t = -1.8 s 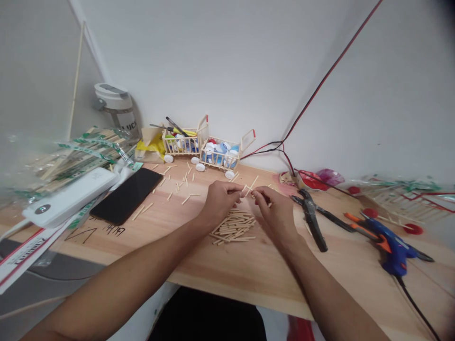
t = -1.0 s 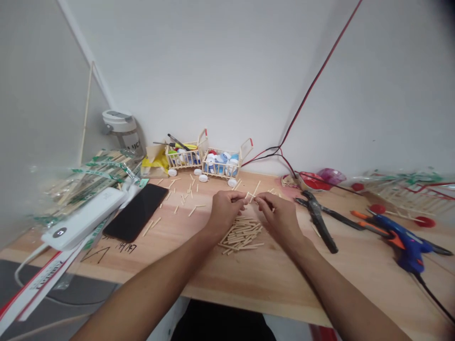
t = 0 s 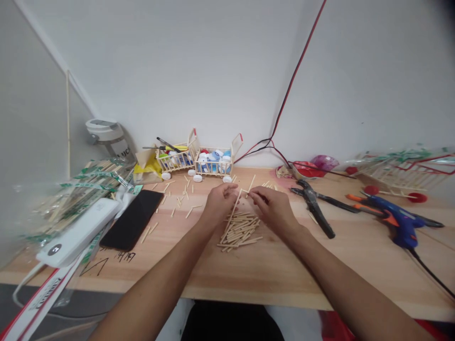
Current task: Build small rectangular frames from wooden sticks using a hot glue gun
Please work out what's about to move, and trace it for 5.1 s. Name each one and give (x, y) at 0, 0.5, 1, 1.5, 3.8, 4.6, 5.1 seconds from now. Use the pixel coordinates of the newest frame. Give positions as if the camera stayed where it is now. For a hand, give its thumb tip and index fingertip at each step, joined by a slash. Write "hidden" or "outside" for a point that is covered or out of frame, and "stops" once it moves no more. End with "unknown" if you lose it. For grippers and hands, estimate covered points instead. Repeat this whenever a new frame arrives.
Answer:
L-shaped glued wooden stick frame: (236, 203) (232, 201) (217, 190) (212, 189) (229, 195) (235, 207) (234, 210)
left hand: (241, 194)/(240, 187) (245, 194)/(238, 188) (224, 179)/(220, 176) (215, 176)/(212, 172) (235, 184)/(231, 180) (241, 186)/(242, 185) (241, 190)/(240, 189)
right hand: (252, 194)/(249, 200) (254, 190)/(248, 196) (258, 189)/(253, 189) (243, 198)/(238, 198) (252, 179)/(252, 182) (249, 186)/(251, 190) (257, 180)/(252, 186)

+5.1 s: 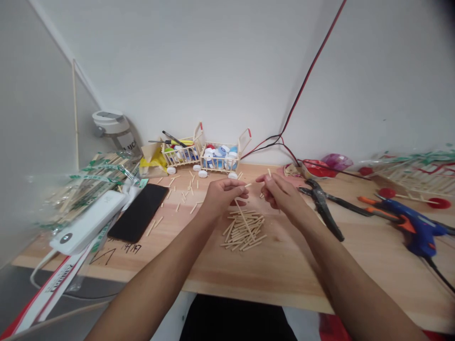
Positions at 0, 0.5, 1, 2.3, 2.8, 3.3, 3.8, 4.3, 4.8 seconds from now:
long wooden stick: (273, 186) (267, 194) (269, 209) (271, 216) stops
blue hot glue gun: (417, 227) (417, 227) (417, 227) (410, 213) (423, 226) (394, 199) (350, 158) (305, 177) (294, 188)
right hand: (264, 178)/(258, 184) (262, 189)/(262, 198) (262, 204)/(269, 211) (399, 224)/(400, 230) (397, 233)/(423, 250) unknown

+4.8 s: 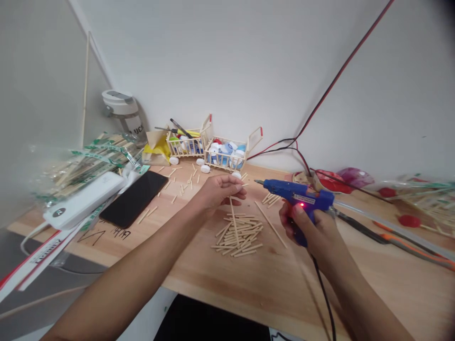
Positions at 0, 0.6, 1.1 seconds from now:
right hand: (290, 205)/(283, 217) (290, 207)/(288, 227) (288, 208)/(288, 228)

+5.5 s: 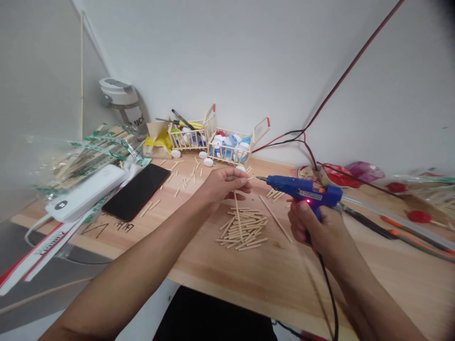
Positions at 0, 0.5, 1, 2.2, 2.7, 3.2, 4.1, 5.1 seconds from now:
long wooden stick: (276, 219) (276, 219) (276, 219) (276, 219) (276, 219) (276, 219) (273, 208) (278, 222)
blue hot glue gun: hidden hidden (318, 192) outside outside outside outside outside
left hand: (250, 180)/(248, 179) (249, 179)/(247, 178) (251, 181)/(247, 179) (247, 179)/(245, 178) (249, 179)/(245, 178) (247, 179)/(245, 178) (252, 179)/(247, 178) (261, 185)/(256, 183)

